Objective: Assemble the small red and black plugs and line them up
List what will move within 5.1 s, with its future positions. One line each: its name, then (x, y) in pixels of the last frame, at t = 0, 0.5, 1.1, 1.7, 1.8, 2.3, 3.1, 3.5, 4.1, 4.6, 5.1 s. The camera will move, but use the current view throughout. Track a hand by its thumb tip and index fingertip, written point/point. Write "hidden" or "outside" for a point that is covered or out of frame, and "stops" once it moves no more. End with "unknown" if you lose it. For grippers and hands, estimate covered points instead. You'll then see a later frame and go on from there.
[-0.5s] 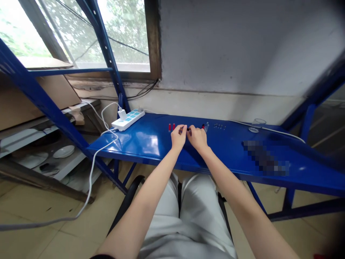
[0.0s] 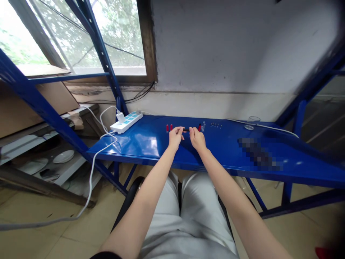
clear plastic plug insert: hidden hidden hidden (190, 126) (187, 127) (188, 130) (203, 130) (202, 129) (202, 129) (203, 130) hidden
left hand: (183, 127)/(184, 128) (181, 127)/(183, 127) (179, 126)/(181, 127) (183, 128)/(185, 129) (184, 128)/(185, 129) (182, 128)/(184, 128) (182, 132)/(186, 130) (183, 133)/(187, 131) (183, 133)/(187, 131) (176, 129)/(178, 126) (160, 126)/(159, 123)
right hand: (191, 129)/(189, 133) (189, 129)/(188, 133) (189, 129)/(188, 134) (197, 124)/(192, 130) (192, 126)/(190, 131) (183, 134)/(186, 138) (199, 133)/(200, 134) (199, 132)/(200, 133) (200, 132)/(200, 133) (203, 133)/(203, 134) (202, 134)/(204, 135)

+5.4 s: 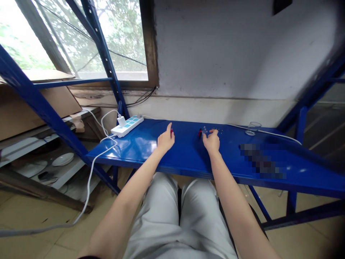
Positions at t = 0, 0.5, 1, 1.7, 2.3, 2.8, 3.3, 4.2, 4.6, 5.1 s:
small red plug: (172, 132) (176, 133) (180, 134) (186, 135) (186, 135) (179, 132) (183, 137) (187, 137) (199, 136) (201, 137)
clear plastic plug insert: hidden hidden hidden hidden hidden (187, 135) (207, 138) stops
left hand: (173, 134)/(171, 125) (175, 138)/(172, 127) (177, 132)/(180, 131) (182, 134)/(183, 133) (183, 133)/(183, 131) (179, 130)/(180, 131) (186, 138)/(185, 137) (189, 138)/(188, 138) (201, 138)/(200, 138) (202, 140)/(200, 141)
right hand: (205, 134)/(210, 131) (198, 135)/(197, 133) (194, 135)/(194, 134) (191, 136)/(190, 139) (189, 137)/(188, 136) (191, 138)/(188, 136) (208, 138)/(207, 138) (204, 140)/(205, 142) (209, 140)/(209, 138) (208, 142)/(209, 141)

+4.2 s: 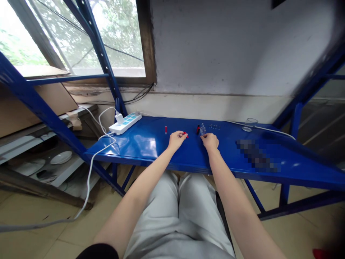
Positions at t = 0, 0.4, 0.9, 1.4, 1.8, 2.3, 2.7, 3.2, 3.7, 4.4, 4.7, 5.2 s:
small red plug: (185, 134) (197, 132) stops
small red plug: (166, 129) (166, 129) (166, 129) (166, 129) (166, 129) (173, 129) (179, 128) (184, 133) (185, 133) (185, 133) (183, 132) (173, 128)
clear plastic plug insert: hidden hidden hidden hidden hidden hidden (183, 128) hidden hidden hidden hidden (188, 133)
left hand: (187, 134)/(186, 135) (199, 135)/(197, 134) (199, 137)/(197, 137) (192, 130)/(190, 126) (165, 126)/(167, 120) (166, 130)/(168, 128) (174, 125)/(177, 126) (181, 131)/(183, 131) (181, 131)/(184, 131) (187, 134)/(186, 133) (185, 132)/(183, 132) (174, 127)/(174, 130)
right hand: (202, 137)/(202, 138) (206, 137)/(207, 134) (206, 138)/(206, 137) (206, 136)/(207, 136) (200, 133)/(200, 131) (195, 135)/(194, 133) (190, 135)/(189, 134) (190, 134)/(189, 135) (190, 134)/(189, 134) (189, 136)/(188, 134) (190, 136)/(188, 133) (191, 137)/(190, 136)

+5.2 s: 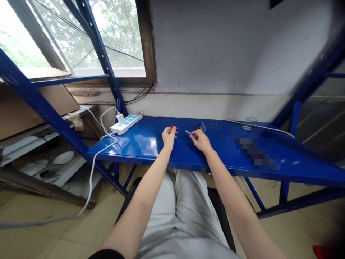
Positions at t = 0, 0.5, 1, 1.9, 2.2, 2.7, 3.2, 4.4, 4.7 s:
small red plug: (174, 127) (185, 134) (198, 134) (198, 135) (195, 132) (194, 132) (195, 132) (190, 134) (172, 126)
clear plastic plug insert: (189, 132) (205, 137) (204, 136) (204, 136) (201, 136) (199, 137) hidden hidden hidden
left hand: (175, 127)/(175, 129) (188, 135)/(186, 135) (201, 136)/(200, 136) (196, 135)/(198, 135) (192, 132)/(193, 132) (190, 132)/(191, 132) (195, 134)/(197, 130) (192, 138)/(191, 139) (174, 130)/(172, 131)
right hand: (191, 136)/(191, 135) (205, 138)/(205, 139) (204, 138)/(205, 139) (205, 138)/(205, 140) (199, 138)/(199, 140) (198, 139)/(198, 141) (195, 139)/(197, 140) (193, 139)/(193, 140) (192, 137)/(193, 138)

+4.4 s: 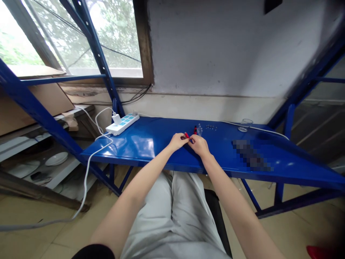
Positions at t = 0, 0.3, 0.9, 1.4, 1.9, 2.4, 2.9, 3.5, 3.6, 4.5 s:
small red plug: (187, 135) (169, 127) (163, 132) stops
left hand: (188, 139)/(187, 141) (170, 131)/(168, 132) (164, 135)/(163, 136) (165, 135)/(163, 137) (165, 136)/(163, 137) (191, 138)/(193, 132) (194, 137)/(194, 135) (190, 133)/(189, 133) (190, 133)/(189, 133) (191, 134)/(193, 132)
right hand: (189, 141)/(189, 142) (189, 138)/(189, 140) (200, 133)/(199, 135) (202, 134)/(202, 136) (205, 134)/(203, 136) (202, 140)/(202, 139) (200, 138)/(201, 137) (198, 138)/(198, 139) (197, 139)/(197, 140) (195, 138)/(195, 139)

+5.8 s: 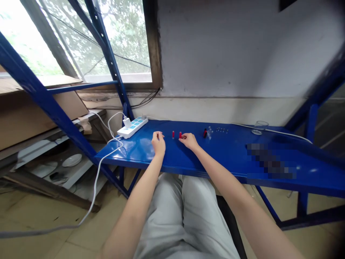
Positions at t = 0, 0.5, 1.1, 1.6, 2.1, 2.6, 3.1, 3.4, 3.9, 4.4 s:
small black plug: (205, 130) (205, 130) (205, 130) (206, 131) (203, 136) stops
left hand: (159, 134)/(162, 135) (159, 134)/(162, 135) (202, 144)/(205, 139) (205, 139)/(208, 133) (202, 137)/(203, 136) (201, 139)/(202, 137) (200, 138)/(200, 137) (198, 138)/(199, 136) (200, 139)/(202, 130) (201, 140)/(204, 136)
right hand: (180, 140)/(180, 139) (176, 140)/(178, 139) (221, 130)/(220, 129) (211, 140)/(213, 139) (210, 139)/(211, 139) (210, 138)/(210, 139) (207, 142)/(207, 143) stops

